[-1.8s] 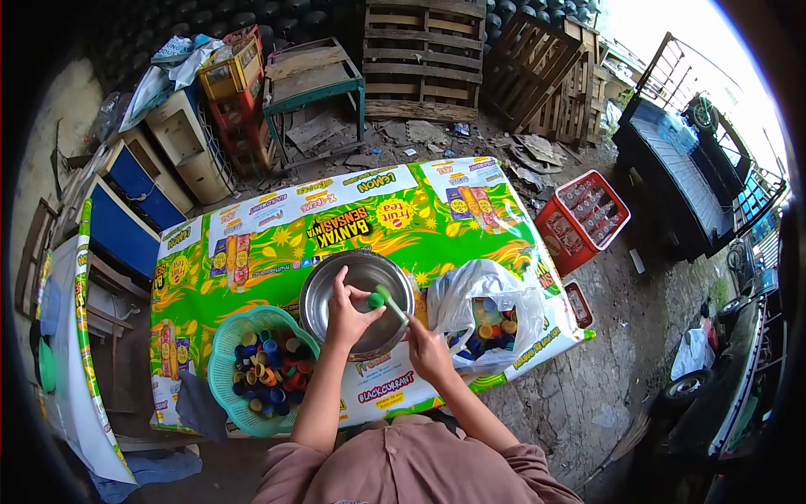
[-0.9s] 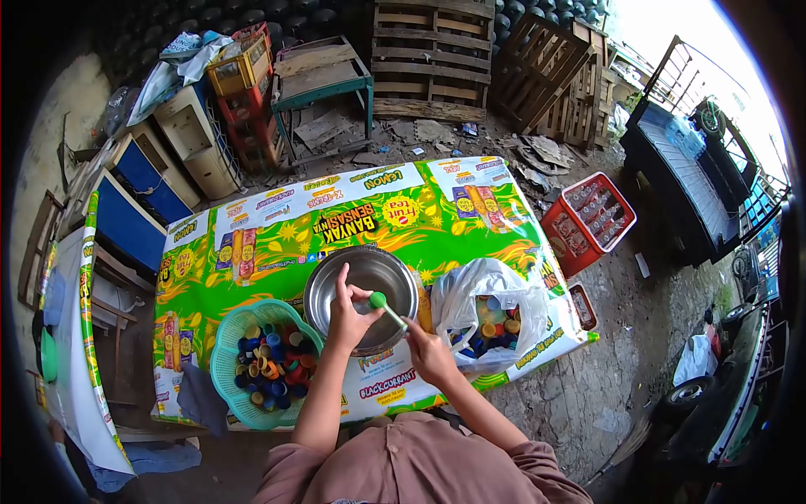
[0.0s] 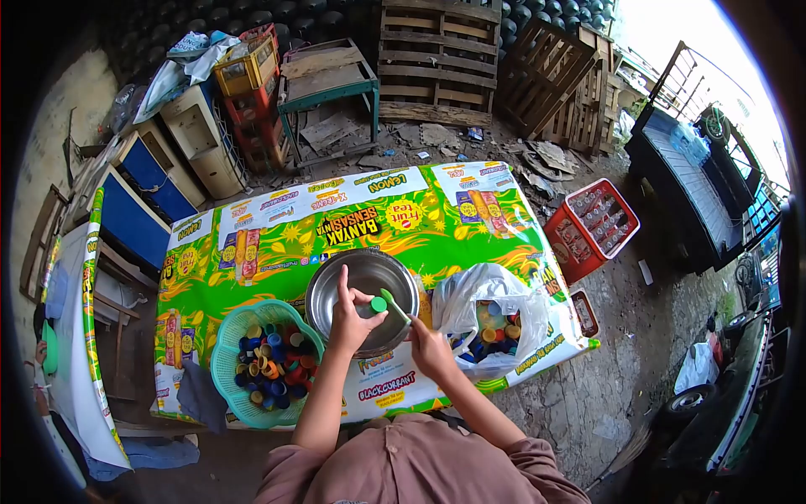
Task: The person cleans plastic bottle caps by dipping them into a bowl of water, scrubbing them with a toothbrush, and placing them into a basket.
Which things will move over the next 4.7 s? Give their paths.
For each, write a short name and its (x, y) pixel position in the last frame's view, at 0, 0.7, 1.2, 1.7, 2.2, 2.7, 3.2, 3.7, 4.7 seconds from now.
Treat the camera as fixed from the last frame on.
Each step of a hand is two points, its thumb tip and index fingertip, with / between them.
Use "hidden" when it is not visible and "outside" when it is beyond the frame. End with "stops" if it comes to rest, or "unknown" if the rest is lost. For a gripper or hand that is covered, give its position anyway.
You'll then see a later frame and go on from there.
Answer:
green toothbrush: (398, 309) (392, 306) (376, 315) (376, 316) (378, 318) (386, 310) (382, 312) (387, 313) (421, 330)
green bottle cap: (378, 304) (369, 303) (359, 303) (357, 305) (360, 302) (362, 298) (360, 307) (355, 308) (274, 344)
left hand: (384, 310)/(346, 266) (363, 301)/(367, 294) (347, 297)/(360, 303) (345, 294)/(364, 304) (349, 295)/(363, 300) (366, 307)/(356, 290) (363, 315)/(355, 302) (359, 315)/(349, 302) (277, 352)/(266, 344)
right hand: (411, 333)/(411, 316) (404, 331)/(402, 314) (392, 336)/(390, 317) (393, 331)/(390, 311) (399, 336)/(395, 317) (397, 335)/(394, 318) (392, 337)/(392, 323) (398, 339)/(397, 323) (434, 356)/(429, 344)

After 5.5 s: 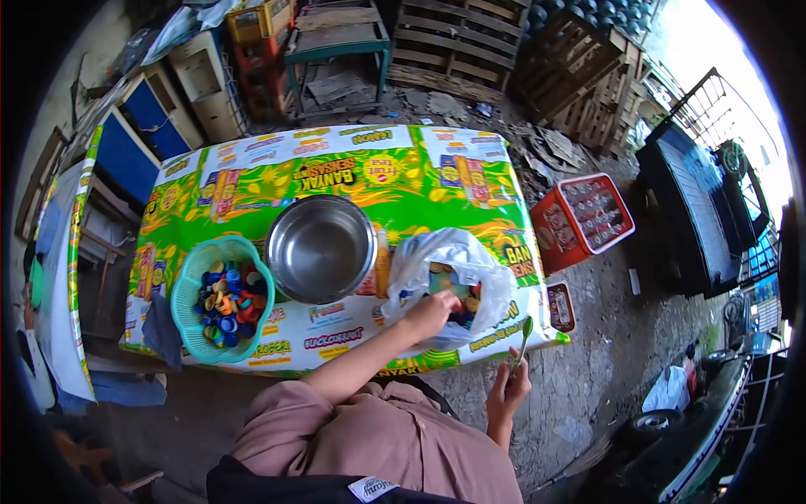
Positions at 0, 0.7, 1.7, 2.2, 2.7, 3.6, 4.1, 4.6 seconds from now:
green toothbrush: (523, 344) (503, 334) (436, 327) (382, 280) (331, 264) (337, 263) (350, 263) (353, 257)
yellow bottle cap: hidden (407, 293) (354, 272) (333, 263) (320, 258) stops
left hand: (450, 313)/(457, 307) (417, 307)/(402, 277) unknown
right hand: (506, 362)/(512, 348) (493, 354)/(500, 340) (429, 350)/(435, 334) (387, 310)/(386, 291) (348, 290)/(344, 266) (354, 290)/(349, 267) (362, 293)/(358, 269) (363, 288)/(360, 268)

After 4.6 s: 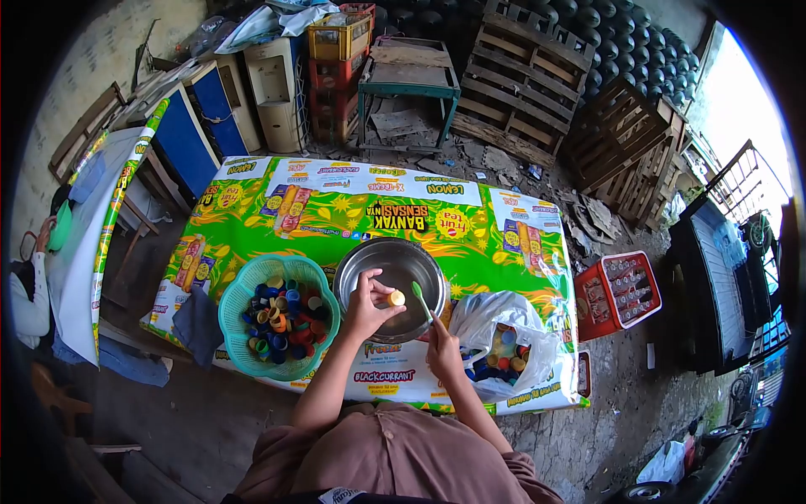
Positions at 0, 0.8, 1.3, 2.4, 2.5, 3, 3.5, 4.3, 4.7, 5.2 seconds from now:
green toothbrush: (424, 305) (417, 301) (403, 307) (409, 306) (404, 307) (403, 308) (412, 329) (497, 389) (558, 402) (553, 378)
yellow bottle cap: (397, 299) (392, 293) (389, 297) (389, 294) (390, 294) (390, 301) (270, 296) (276, 282) stops
left hand: (403, 306)/(383, 271) (385, 289)/(396, 286) (381, 289)/(388, 287) (386, 298)/(387, 286) (383, 296)/(387, 287) (378, 299)/(390, 296) (264, 305)/(261, 290) (460, 394)/(466, 388) (515, 368)/(518, 359) (509, 369)/(507, 358)
right hand: (429, 335)/(428, 315) (423, 329)/(424, 309) (414, 335)/(414, 314) (414, 335)/(416, 316) (411, 333)/(412, 315) (410, 335)/(412, 316) (420, 356)/(419, 340) (481, 396)/(485, 396) (544, 409)/(548, 406) (541, 387)/(548, 381)

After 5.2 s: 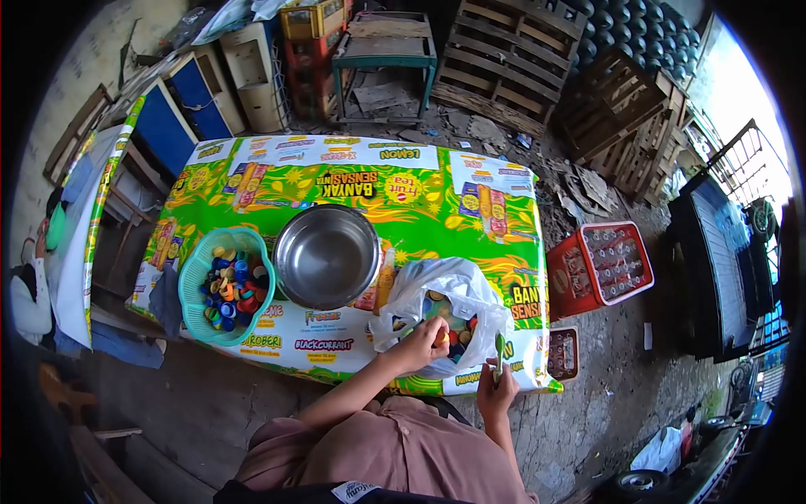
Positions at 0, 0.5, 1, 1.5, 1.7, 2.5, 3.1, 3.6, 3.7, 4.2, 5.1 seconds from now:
green toothbrush: (499, 358) (456, 325) (471, 340) (466, 342) (468, 341) (418, 306) (337, 265) (343, 268) (345, 274) (348, 266) (334, 273)
yellow bottle cap: (438, 341) (437, 335) (429, 337) (329, 280) (327, 265) (336, 262) (325, 261) (319, 259) (319, 259) (324, 262) (324, 265)
left hand: (447, 343)/(445, 332) (436, 330)/(441, 328) (426, 338)/(433, 330) (333, 289)/(326, 267) (329, 272)/(327, 245) (337, 272)/(334, 252) (329, 273)/(308, 249) (323, 267)/(302, 248) (322, 267)/(301, 248) (327, 271)/(306, 249) (317, 261)/(322, 257)
right hand: (485, 368)/(492, 361) (434, 346)/(442, 337) (440, 350)/(455, 342) (443, 345)/(458, 334) (442, 348)/(456, 337) (400, 335)/(413, 315) (346, 292)/(343, 270) (352, 294)/(350, 270) (353, 296)/(352, 276) (354, 289)/(354, 268) (345, 298)/(342, 278)

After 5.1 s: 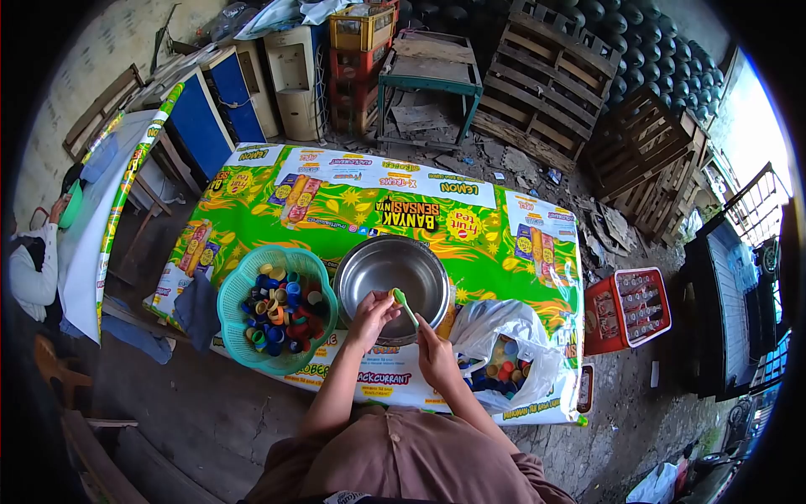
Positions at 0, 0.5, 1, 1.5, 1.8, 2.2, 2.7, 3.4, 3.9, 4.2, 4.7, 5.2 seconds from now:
green toothbrush: (409, 311) (406, 309) (400, 310) (405, 307) (415, 301) (412, 310) (420, 312) (417, 310) (432, 323) (519, 370) (573, 396) (561, 390)
yellow bottle cap: (395, 300) (390, 293) (386, 299) (388, 297) (390, 298) (391, 298) (401, 307) (354, 314) hidden hidden hidden hidden
left hand: (389, 296)/(393, 292) (384, 296)/(389, 287) (375, 289)/(391, 297) (374, 285)/(395, 294) (379, 292)/(393, 298) (395, 304)/(387, 293) (406, 313)/(401, 310) (363, 319)/(349, 308) (300, 343)/(255, 328) (440, 379)/(440, 373) (510, 371)/(510, 363) (500, 374)/(505, 354)
right hand: (419, 337)/(418, 316) (418, 334)/(418, 313) (414, 334)/(413, 312) (416, 331)/(414, 308) (421, 330)/(421, 307) (423, 334)/(420, 312) (433, 337)/(427, 318) (434, 337)/(427, 315) (440, 350)/(437, 330) (502, 373)/(506, 368) (559, 399)/(560, 395) (547, 393)/(553, 389)

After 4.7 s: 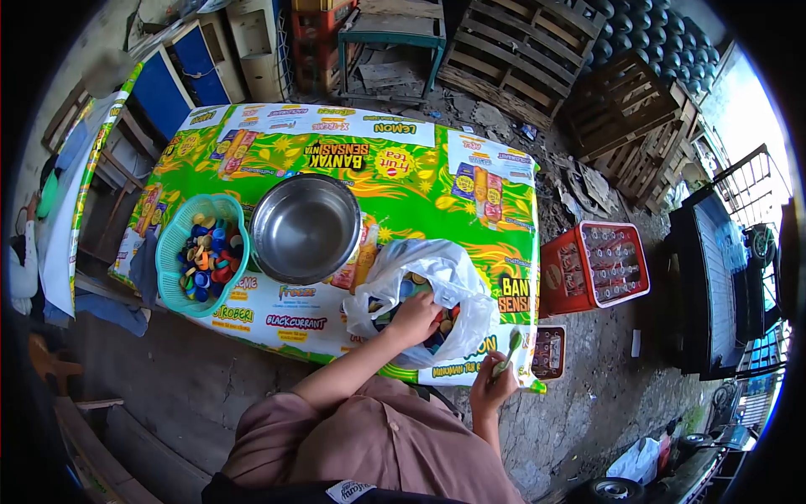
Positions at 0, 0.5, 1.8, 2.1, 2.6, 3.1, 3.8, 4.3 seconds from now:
green toothbrush: (508, 357) (490, 347) (356, 274) (324, 251) (321, 249) (309, 252) (321, 250) (318, 244)
orange-red bottle cap: (415, 312) (397, 306) (311, 236) (300, 237) (298, 235) (301, 235) (290, 228) (293, 225)
left hand: (437, 321)/(437, 312) (396, 316)/(403, 294) (315, 246)/(310, 217) (306, 245)/(283, 204) (305, 243)/(281, 206) (305, 243)/(282, 206) (295, 236)/(279, 206) (287, 227)/(299, 221)
right hand: (490, 358)/(491, 353) (472, 349)/(479, 344) (353, 312)/(359, 291) (331, 278)/(332, 260) (329, 280)/(332, 258) (325, 276)/(327, 254) (331, 278)/(332, 256) (326, 276)/(327, 251)

